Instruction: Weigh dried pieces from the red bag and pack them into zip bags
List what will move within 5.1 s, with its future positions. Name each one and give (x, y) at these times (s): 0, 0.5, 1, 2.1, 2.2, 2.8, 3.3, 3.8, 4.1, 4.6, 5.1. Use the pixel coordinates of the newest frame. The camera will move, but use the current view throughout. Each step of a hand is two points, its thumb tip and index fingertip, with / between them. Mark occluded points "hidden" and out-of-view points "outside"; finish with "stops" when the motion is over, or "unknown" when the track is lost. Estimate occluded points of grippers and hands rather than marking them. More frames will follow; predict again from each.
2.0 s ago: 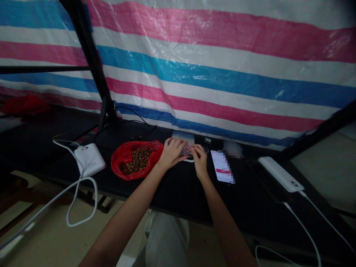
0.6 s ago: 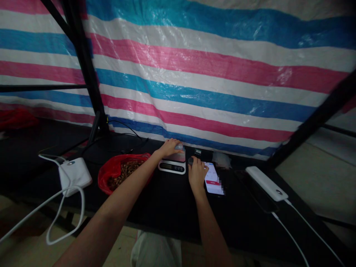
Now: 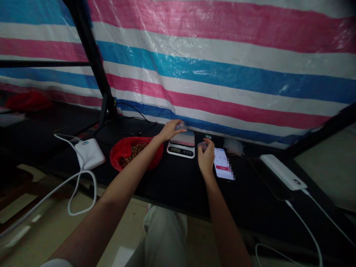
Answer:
small clear zip bag: (181, 126) (167, 124) (168, 127) (175, 130) (175, 130) (175, 129) (175, 130) (187, 135) (187, 137) (182, 136) (182, 136)
small clear plastic cup: (202, 146) (199, 156) (196, 158) (198, 151) (197, 151) (195, 152) (197, 150) (196, 149) (191, 152) (183, 149) (148, 146)
left hand: (186, 131)/(184, 123) (173, 124)/(170, 121) (173, 125)/(170, 121) (180, 132)/(176, 124) (179, 132)/(174, 124) (179, 131)/(174, 123) (179, 132)/(174, 124) (189, 140)/(188, 130) (190, 138)/(188, 128) (137, 143)/(136, 128) (120, 157)/(124, 150)
right hand: (202, 146)/(205, 139) (196, 156)/(192, 153) (194, 157)/(190, 153) (195, 155)/(190, 151) (195, 155)/(191, 152) (192, 154)/(190, 155) (195, 152)/(191, 147) (194, 151)/(195, 139) (192, 153)/(190, 141) (178, 151)/(188, 142) (151, 149)/(146, 143)

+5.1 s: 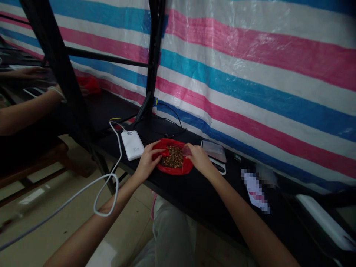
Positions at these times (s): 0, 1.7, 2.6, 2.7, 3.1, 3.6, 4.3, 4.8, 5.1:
small clear zip bag: (213, 149) (213, 149) (221, 151) (222, 151) (224, 148) (220, 147) (220, 150) (216, 150) (216, 150)
small clear plastic cup: (186, 151) (182, 149) (239, 154) (239, 154) (237, 151) (228, 144) (242, 153) (182, 150) (184, 151)
left hand: (162, 155)/(167, 149) (159, 141)/(151, 134) (224, 157)/(225, 146) (226, 157)/(226, 146) (230, 152)/(229, 146) (227, 152)/(226, 143) (227, 155)/(228, 134) (160, 149)/(162, 145) (159, 146)/(160, 147)
right hand: (189, 155)/(185, 147) (181, 155)/(180, 143) (238, 156)/(241, 150) (239, 156)/(242, 150) (235, 153)/(236, 147) (229, 146)/(227, 139) (243, 156)/(247, 154) (185, 153)/(179, 145) (187, 155)/(181, 145)

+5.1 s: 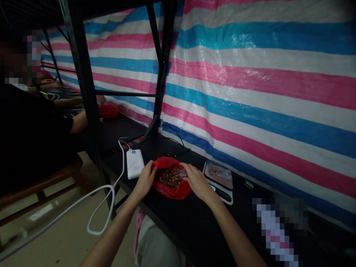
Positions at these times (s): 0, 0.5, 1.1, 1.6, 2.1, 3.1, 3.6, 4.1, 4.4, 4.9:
small clear zip bag: (219, 174) (219, 174) (219, 174) (227, 171) (226, 173) (231, 175) (227, 174) (220, 175) stops
small clear plastic cup: (182, 173) (175, 180) (180, 170) (240, 173) (246, 175) (238, 173) (247, 177) (238, 175) (192, 177) (173, 173)
left hand: (157, 166)/(159, 167) (158, 174)/(157, 171) (150, 174)/(147, 167) (228, 169)/(229, 161) (232, 180)/(230, 165) (239, 185)/(236, 172) (236, 184)/(233, 169) (212, 175)/(214, 166) (151, 180)/(154, 175) (154, 174)/(153, 174)
right hand: (186, 177)/(179, 166) (176, 185)/(172, 176) (178, 176)/(178, 166) (243, 176)/(242, 168) (248, 178)/(249, 172) (243, 177)/(240, 167) (251, 180)/(251, 172) (239, 176)/(242, 175) (193, 180)/(194, 175) (179, 173)/(171, 170)

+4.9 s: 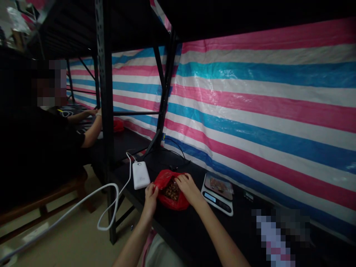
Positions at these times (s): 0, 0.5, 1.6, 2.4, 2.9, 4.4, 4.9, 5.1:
small clear zip bag: (219, 185) (219, 185) (227, 188) (228, 182) (229, 183) (219, 184) stops
small clear plastic cup: (176, 183) (173, 185) (239, 186) (238, 184) (241, 184) (203, 185) (185, 182) (185, 183)
left hand: (158, 184)/(158, 184) (162, 181)/(162, 182) (235, 192)/(235, 177) (234, 188)/(235, 180) (238, 190)/(239, 180) (155, 197)/(157, 198) (163, 194)/(149, 183) (164, 191)/(153, 181)
right hand: (181, 184)/(174, 180) (176, 188)/(171, 180) (242, 189)/(243, 183) (242, 188)/(241, 181) (244, 187)/(242, 180) (206, 189)/(205, 181) (188, 185)/(182, 181) (189, 186)/(183, 183)

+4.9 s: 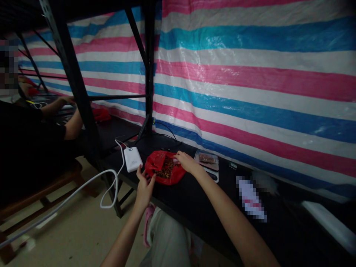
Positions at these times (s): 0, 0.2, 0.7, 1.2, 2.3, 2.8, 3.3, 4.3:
small clear zip bag: (207, 159) (207, 159) (207, 159) (207, 159) (207, 159) (207, 162) (205, 168) (201, 167)
small clear plastic cup: (176, 160) (175, 161) (169, 166) (175, 158) (227, 159) hidden hidden hidden
left hand: (155, 173)/(141, 165) (156, 170)/(145, 163) (158, 167)/(146, 157) (162, 170)/(150, 157) (199, 163)/(206, 157) (197, 159)/(201, 154) (206, 159)/(207, 158) (200, 155)/(201, 157)
right hand: (179, 162)/(173, 160) (180, 163)/(174, 162) (167, 170)/(163, 163) (176, 164)/(175, 154) (225, 160)/(225, 155) (219, 158)/(217, 157) (213, 160)/(213, 159) (211, 162)/(209, 163)

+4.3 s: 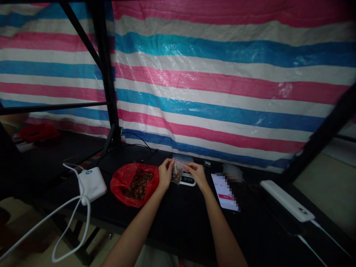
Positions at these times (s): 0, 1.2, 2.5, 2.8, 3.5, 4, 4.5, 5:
left hand: (174, 160)/(175, 162) (175, 162)/(175, 163) (178, 164)/(178, 165) (179, 165)/(179, 167) (179, 165)/(179, 168) (180, 167)/(182, 169) (180, 164)/(180, 165) (171, 160)/(173, 165)

